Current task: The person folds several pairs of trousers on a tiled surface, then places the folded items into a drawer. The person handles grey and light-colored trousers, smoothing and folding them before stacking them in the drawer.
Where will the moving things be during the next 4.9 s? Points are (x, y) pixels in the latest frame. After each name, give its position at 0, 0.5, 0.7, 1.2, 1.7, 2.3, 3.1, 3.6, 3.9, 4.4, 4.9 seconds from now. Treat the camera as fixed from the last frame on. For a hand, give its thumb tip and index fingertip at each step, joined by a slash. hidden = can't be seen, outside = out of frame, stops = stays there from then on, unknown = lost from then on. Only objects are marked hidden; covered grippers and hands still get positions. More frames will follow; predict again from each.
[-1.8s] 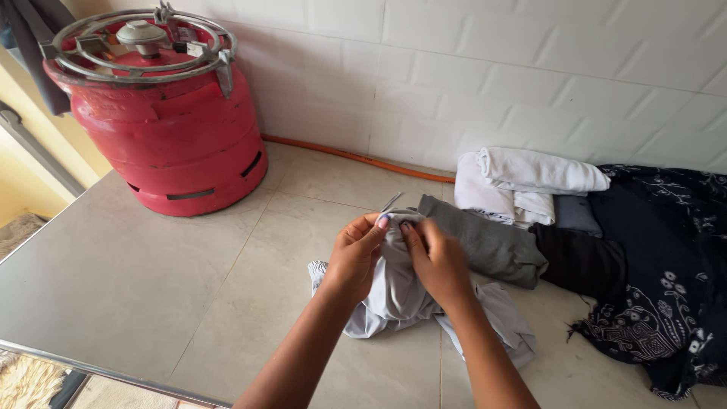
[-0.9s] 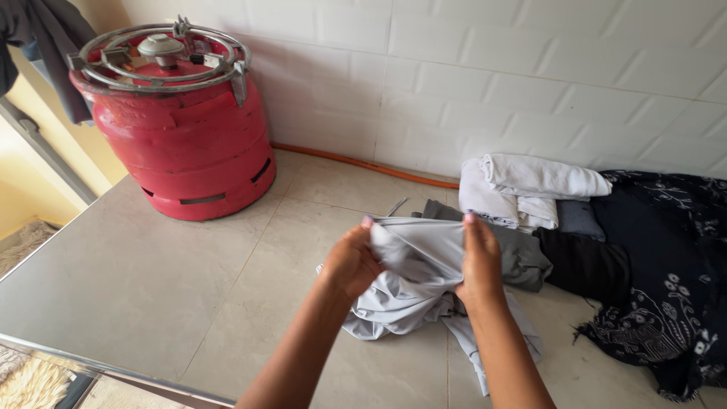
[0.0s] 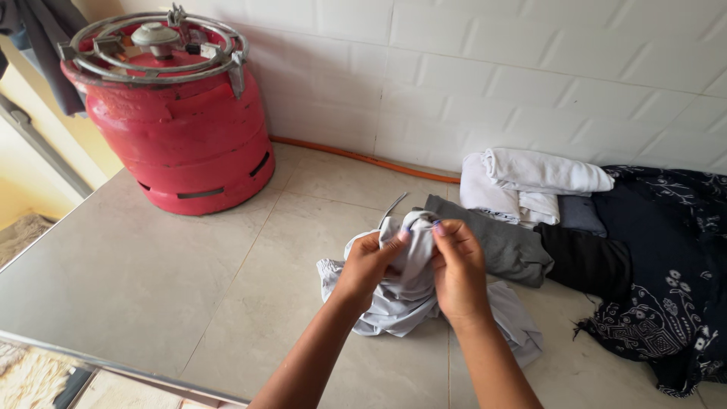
light grey drawstring trousers: (407, 286) (402, 286) (421, 281) (500, 316) (456, 324) (441, 322) (419, 326) outside outside outside outside
left hand: (395, 227)/(405, 234) (381, 220)/(406, 220) (397, 262)/(387, 239) (346, 275)/(356, 255) (296, 234)/(309, 231) (261, 246)/(266, 212) (325, 258)/(329, 248) (329, 408)/(350, 362) outside (398, 387)/(403, 367) (292, 381)/(285, 358)
right hand: (441, 231)/(439, 233) (421, 255)/(432, 229) (500, 237)/(498, 227) (440, 289)/(454, 250) (396, 257)/(388, 231) (346, 302)/(328, 286) (341, 259)/(339, 238) outside/(426, 381) outside outside/(532, 407) (423, 400)/(437, 373)

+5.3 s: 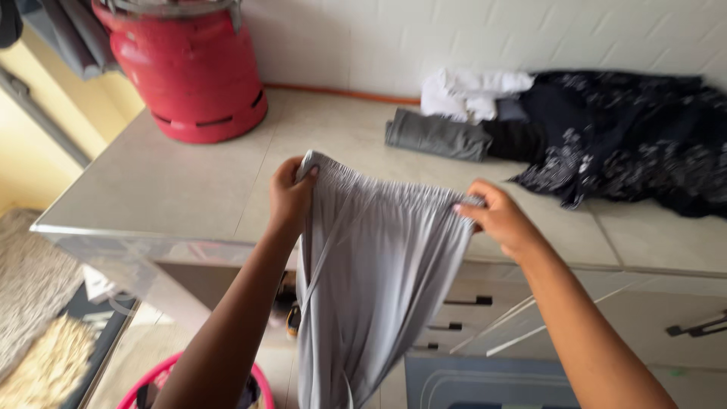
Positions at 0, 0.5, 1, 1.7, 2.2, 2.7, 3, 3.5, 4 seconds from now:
light grey drawstring trousers: (369, 290) (406, 249) (403, 254) (411, 260) (415, 263) (413, 263) (419, 255) (400, 247) (405, 246)
left hand: (321, 168)/(319, 160) (343, 160)/(341, 159) (346, 177)/(335, 169) (350, 179)/(341, 158) (329, 173)/(332, 168) (384, 165)/(383, 168) (412, 180)/(398, 168) (410, 180)/(400, 140) (385, 177)/(390, 151)
right hand: (457, 214)/(464, 214) (517, 170)/(521, 154) (515, 138)/(505, 139) (503, 163)/(514, 157) (520, 162)/(527, 138) (454, 162)/(458, 159) (455, 162)/(456, 152) (442, 171)/(447, 146) (436, 182)/(435, 151)

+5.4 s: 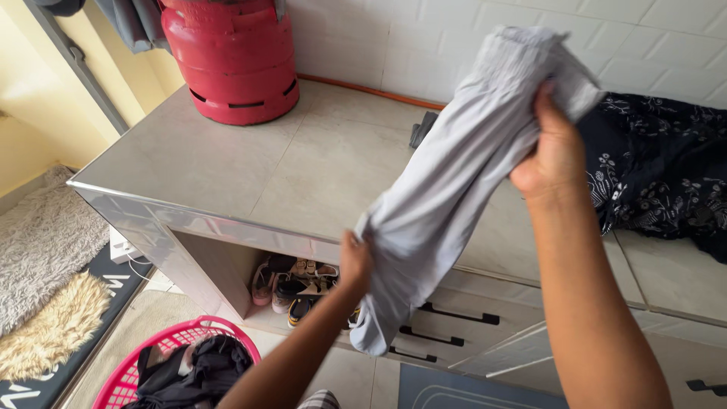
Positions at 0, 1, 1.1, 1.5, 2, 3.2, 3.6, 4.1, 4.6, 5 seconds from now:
light grey drawstring trousers: (443, 187) (374, 205) (373, 208) (378, 212) (389, 192) (315, 168) (283, 157) (262, 166) (249, 166) (243, 163)
left hand: (366, 237)/(364, 239) (319, 184)/(305, 163) (317, 181)/(300, 159) (293, 206)/(265, 201) (304, 158)/(291, 121) (206, 167)/(192, 159) (188, 155)/(172, 147) (188, 162)/(175, 155) (151, 175)/(144, 164) (146, 158)/(148, 154)
right hand: (548, 85)/(529, 74) (474, 184)/(481, 173) (411, 177)/(411, 161) (382, 183)/(387, 161) (395, 173)/(404, 150) (219, 158)/(219, 147) (223, 183)/(213, 179) (176, 138)/(174, 138) (159, 128)/(156, 125) (162, 128)/(157, 130)

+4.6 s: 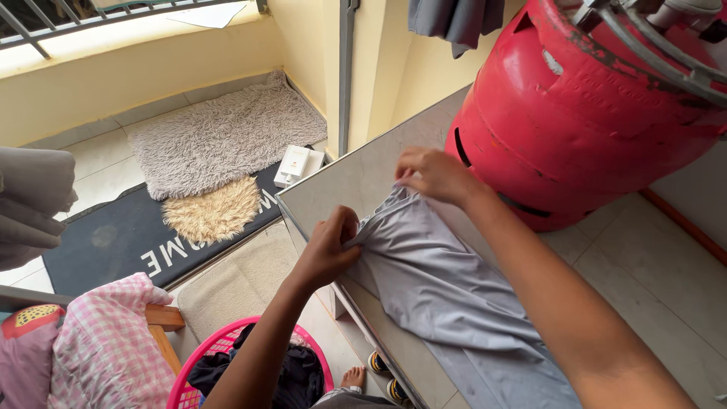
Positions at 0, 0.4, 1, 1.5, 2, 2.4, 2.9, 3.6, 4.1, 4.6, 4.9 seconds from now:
light grey drawstring trousers: (488, 335) (488, 338) (492, 330) (484, 315) (504, 372) outside outside outside outside outside outside
left hand: (357, 248)/(357, 227) (365, 233)/(369, 223) (367, 256)/(363, 236) (343, 217)/(329, 213) (381, 214)/(377, 200) (458, 220)/(462, 214) outside outside (457, 293)/(472, 264) (453, 228)/(459, 202) (429, 233)/(428, 195)
right hand: (399, 188)/(399, 180) (403, 190)/(397, 190) (409, 217)/(388, 212) (411, 163)/(412, 154) (486, 315)/(489, 276) outside outside outside outside (543, 381)/(568, 348) outside/(612, 375)

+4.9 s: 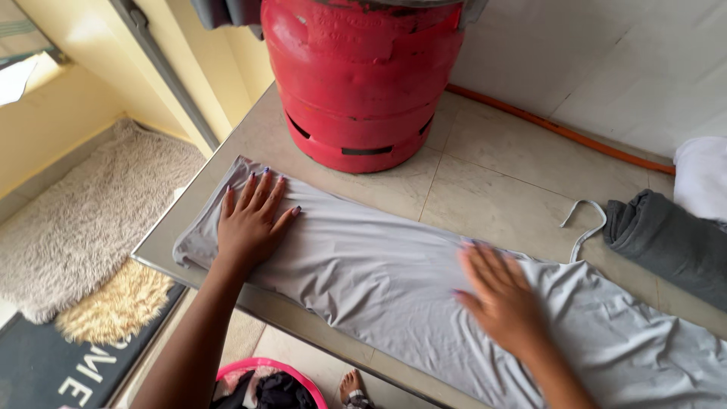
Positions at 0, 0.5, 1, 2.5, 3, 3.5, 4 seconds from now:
light grey drawstring trousers: (454, 304) (454, 304) (454, 304) (454, 304) (424, 289) (386, 272) (429, 284)
left hand: (290, 209)/(275, 176) (547, 328)/(547, 284) outside (422, 281)/(402, 250) (266, 258)/(225, 256) (235, 256)/(218, 244) (329, 307)/(307, 268)
right hand: (459, 292)/(468, 246) (628, 369)/(648, 334) outside (657, 355)/(653, 333) (296, 222)/(301, 192) (289, 195)/(272, 177) (356, 212)/(335, 198)

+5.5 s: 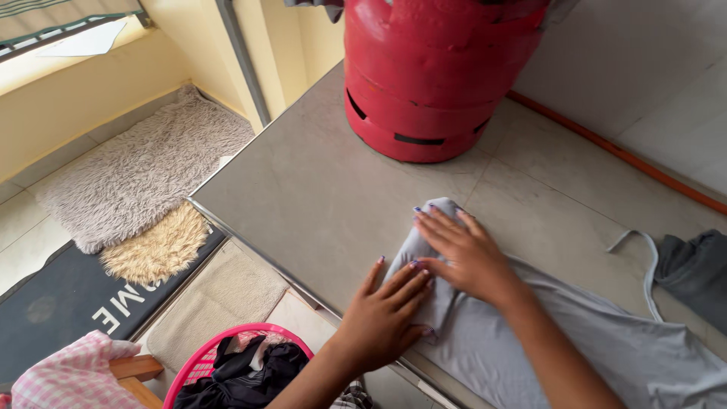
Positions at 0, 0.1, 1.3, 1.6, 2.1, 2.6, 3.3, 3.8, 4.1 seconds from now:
light grey drawstring trousers: (551, 335) (554, 339) (489, 289) (438, 281) (488, 310) (494, 306) (488, 314) (567, 345) (588, 357)
left hand: (427, 321)/(422, 282) (423, 312)/(418, 283) (346, 244)/(327, 233) (305, 238)/(302, 229) (400, 293)/(382, 249) (378, 269)/(362, 239) (385, 306)/(397, 275) (456, 344)/(452, 290) (432, 326)/(411, 276)
right hand: (427, 255)/(424, 218) (418, 255)/(419, 216) (378, 169)/(358, 167) (392, 159)/(379, 162) (382, 246)/(372, 210) (398, 235)/(395, 202) (436, 206)/(435, 201) (435, 271)/(437, 231) (460, 250)/(439, 230)

